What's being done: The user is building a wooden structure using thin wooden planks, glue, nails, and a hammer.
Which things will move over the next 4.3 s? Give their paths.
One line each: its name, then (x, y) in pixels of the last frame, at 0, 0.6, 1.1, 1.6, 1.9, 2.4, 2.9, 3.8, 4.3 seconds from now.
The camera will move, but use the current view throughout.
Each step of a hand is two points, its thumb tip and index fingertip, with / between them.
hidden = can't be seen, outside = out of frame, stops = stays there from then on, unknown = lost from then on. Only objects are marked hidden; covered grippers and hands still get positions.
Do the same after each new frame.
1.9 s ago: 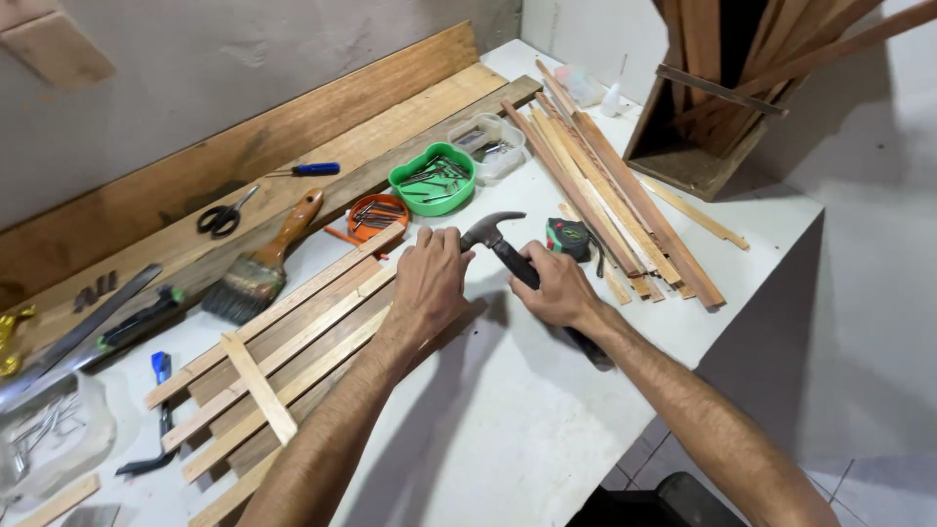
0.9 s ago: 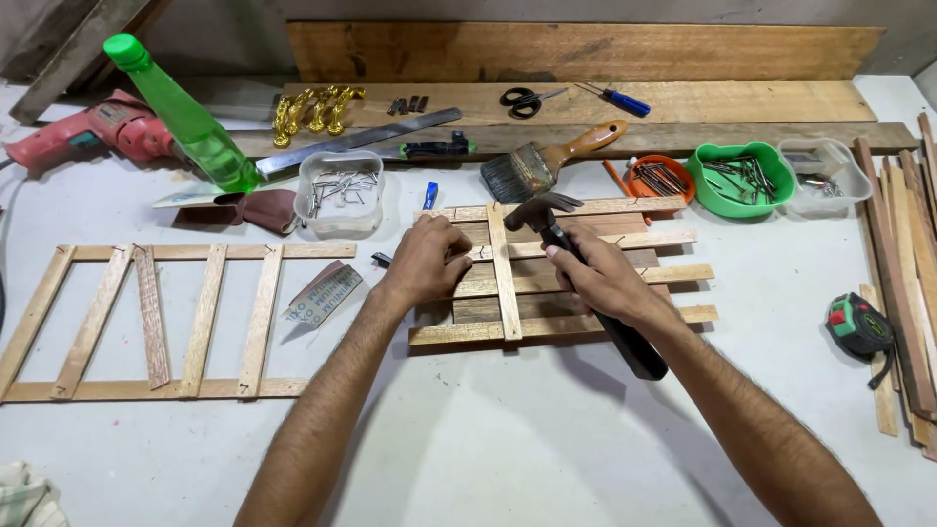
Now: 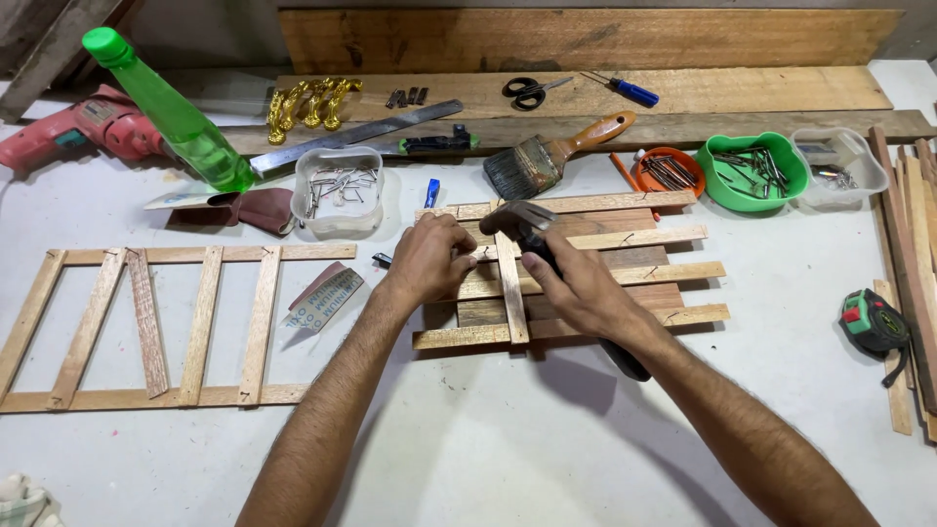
claw hammer with black handle: (564, 271) (644, 266) (812, 356) (809, 374) stops
left hand: (477, 265)/(468, 250) (499, 250)/(500, 228) (733, 295)/(739, 265) (708, 282)/(704, 254) (585, 245)/(582, 216) (506, 303)/(490, 220) (509, 307)/(490, 225) (493, 302)/(473, 229) (325, 323)/(301, 292)
right hand: (529, 256)/(534, 253) (611, 247)/(615, 249) (779, 314)/(803, 316) (772, 287)/(788, 281) (625, 257)/(636, 243) (516, 287)/(510, 238) (512, 284)/(508, 233) (519, 283)/(514, 240) (422, 296)/(408, 259)

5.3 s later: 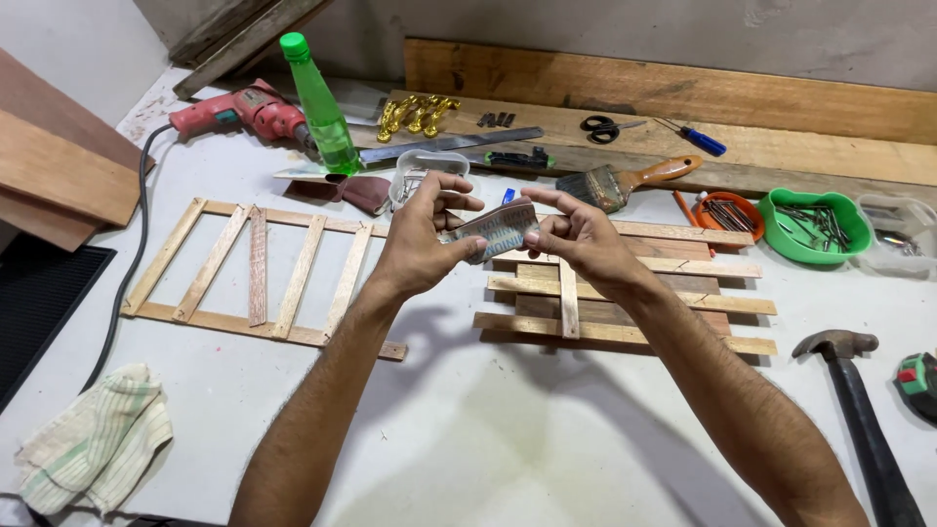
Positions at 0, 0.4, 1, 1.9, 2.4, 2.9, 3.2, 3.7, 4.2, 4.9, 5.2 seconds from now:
folded sandpaper with printed backing: (495, 231) (568, 225) (569, 280) (570, 272) (567, 241) (567, 269) (566, 287) (558, 265) (556, 300) (556, 277) (562, 284)
left hand: (485, 244)/(468, 192) (555, 231)/(560, 210) (544, 304)/(560, 287) (571, 312)/(563, 262) (580, 295)/(562, 215) (589, 324)/(571, 242) (557, 308)/(562, 285) (534, 289)/(549, 264) (535, 313)/(547, 299) (533, 296)/(544, 281) (543, 298)/(541, 292)
right hand: (531, 238)/(523, 194) (582, 232)/(573, 217) (601, 300)/(582, 285) (592, 291)/(574, 259) (594, 257)/(575, 232) (598, 280)/(580, 249) (579, 326)/(568, 284) (591, 287)/(560, 262) (582, 329)/(561, 296) (582, 317)/(562, 274) (580, 318)/(566, 287)

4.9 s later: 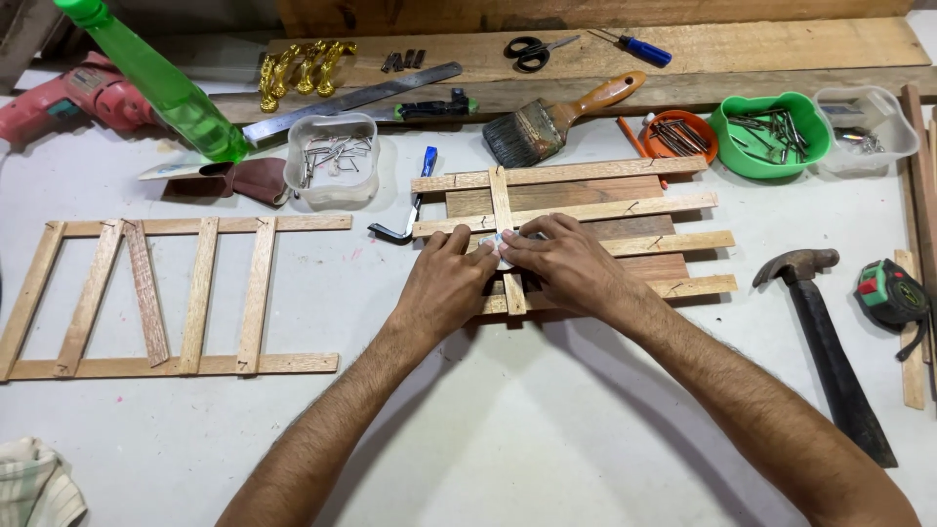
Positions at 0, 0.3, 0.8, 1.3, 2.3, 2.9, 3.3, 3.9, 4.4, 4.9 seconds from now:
folded sandpaper with printed backing: (498, 252) (504, 261) (451, 175) (377, 208) (394, 231) (316, 237) (282, 229) (308, 201) (361, 210) (378, 218)
left hand: (475, 278)/(485, 258) (485, 281)/(483, 274) (424, 202)/(424, 158) (386, 183)/(384, 164) (409, 217)/(379, 188) (317, 227)/(287, 210) (275, 211)/(275, 200) (304, 171)/(310, 171) (345, 199)/(333, 191) (355, 214)/(342, 205)
right hand: (533, 293)/(502, 249) (529, 298)/(508, 264) (491, 180)/(472, 175) (400, 185)/(377, 122) (414, 215)/(406, 180) (335, 211)/(326, 198) (294, 208)/(283, 194) (314, 183)/(328, 179) (363, 181)/(383, 181) (378, 195)/(397, 183)

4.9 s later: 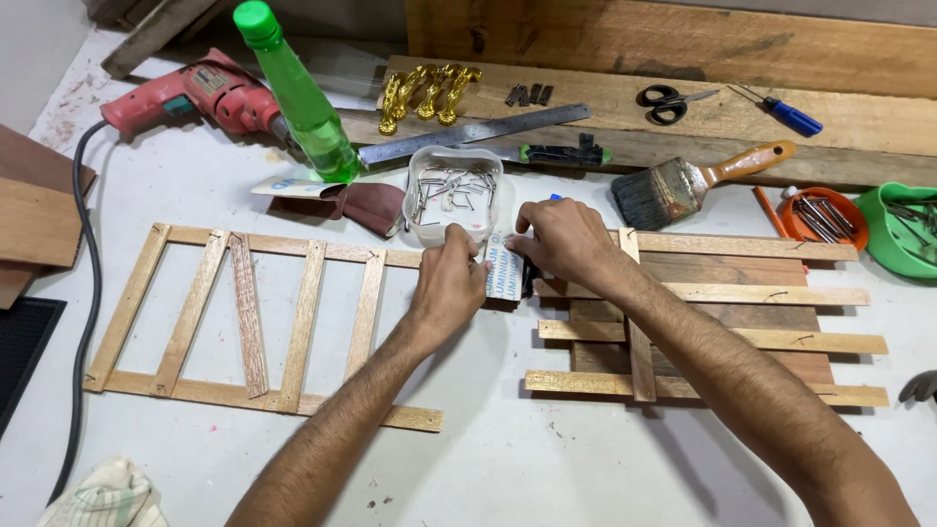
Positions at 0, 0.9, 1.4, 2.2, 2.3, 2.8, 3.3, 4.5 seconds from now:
folded sandpaper with printed backing: (504, 268) (523, 282) stops
long dark wooden strip: hidden outside outside outside outside outside outside (630, 313)
left hand: (483, 262)/(471, 251) (787, 315)/(749, 310) outside outside outside outside outside (607, 355)/(579, 336)
right hand: (508, 244)/(528, 232) (845, 339)/(864, 332) outside outside outside outside outside (682, 298)/(675, 276)

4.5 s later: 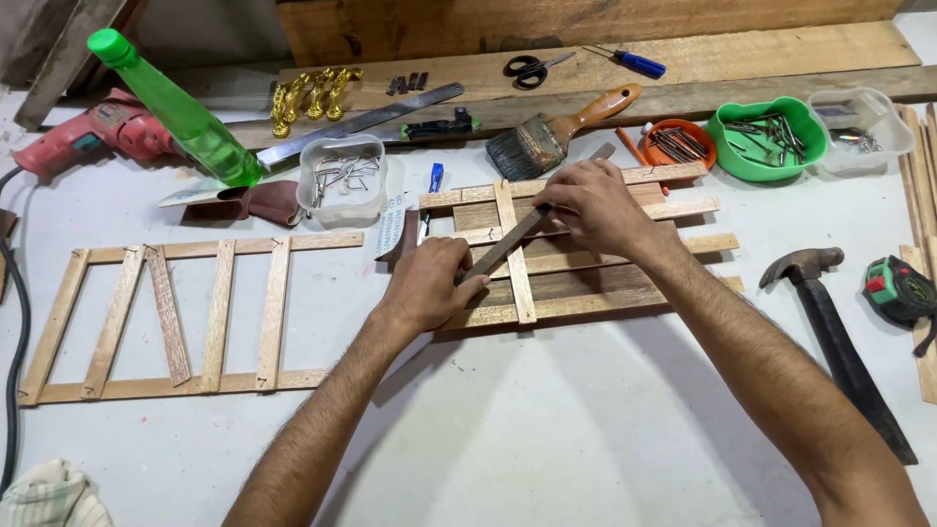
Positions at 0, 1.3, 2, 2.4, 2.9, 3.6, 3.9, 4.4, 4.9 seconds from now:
claw hammer with black handle: (832, 337) (832, 337) (821, 325) (853, 240) (710, 150) (492, 156) (447, 169) (478, 167) (565, 157)
long dark wooden strip: (505, 244) (475, 242) (475, 242) (475, 242) (475, 242) (493, 253) (490, 251) (487, 252) (494, 258)
left hand: (486, 281)/(461, 270) (786, 261)/(775, 231) (774, 249)/(788, 239) (764, 170)/(759, 143) (577, 208)/(567, 209) (490, 273)/(475, 246) (484, 270)/(473, 261) (489, 267)/(477, 257) (498, 270)/(480, 264)
right hand: (548, 223)/(539, 206) (809, 266)/(816, 263) (818, 329)/(847, 300) outside/(868, 208) (663, 161)/(669, 165) (451, 171)/(478, 184) (411, 187)/(433, 185) (437, 181)/(461, 196) (529, 147)/(550, 171)

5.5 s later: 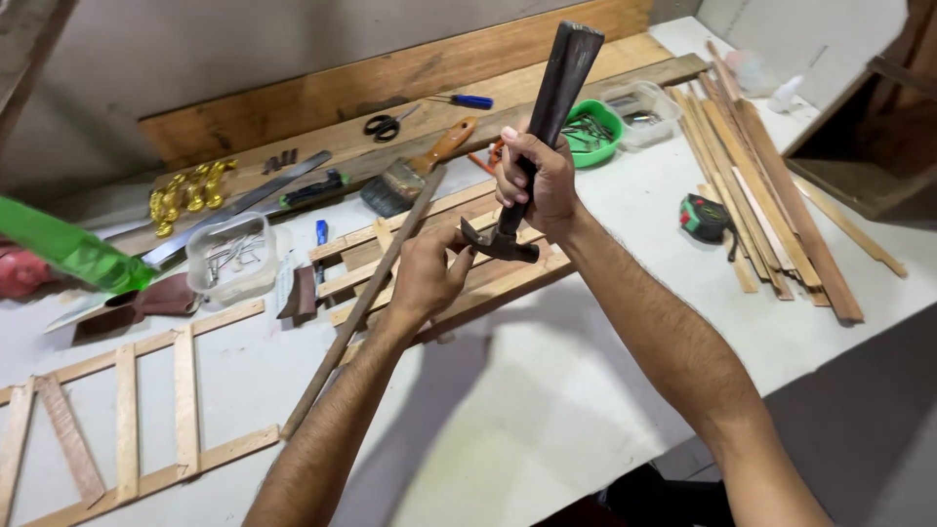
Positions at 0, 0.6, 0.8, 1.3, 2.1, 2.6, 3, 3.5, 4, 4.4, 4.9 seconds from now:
claw hammer with black handle: (533, 158) (601, 218) (620, 220) (620, 246) stops
long dark wooden strip: (369, 293) (369, 293) (369, 293) (369, 293) (369, 293) (369, 293) (369, 293) (369, 293) (369, 293) (368, 285) (357, 271)
small metal nail: hidden hidden (583, 172) (594, 189) (437, 219) (236, 298) (192, 270) hidden hidden hidden hidden
left hand: (473, 249)/(469, 241) (572, 195)/(566, 194) (588, 174)/(584, 172) (601, 196)/(603, 189) (436, 231)/(419, 222) (240, 304)/(219, 300) (193, 277)/(187, 272) (196, 260)/(176, 245) (271, 238)/(259, 232) (367, 305)/(343, 291) (358, 284)/(343, 270)
right hand: (512, 128)/(528, 155) (593, 235)/(597, 211) (603, 227)/(610, 206) (623, 255)/(608, 242) (452, 236)/(435, 206) (250, 302)/(246, 291) (194, 272)/(194, 263) (223, 250)/(217, 240) (301, 225)/(295, 212) (412, 202)/(407, 187) (439, 228)/(429, 190)

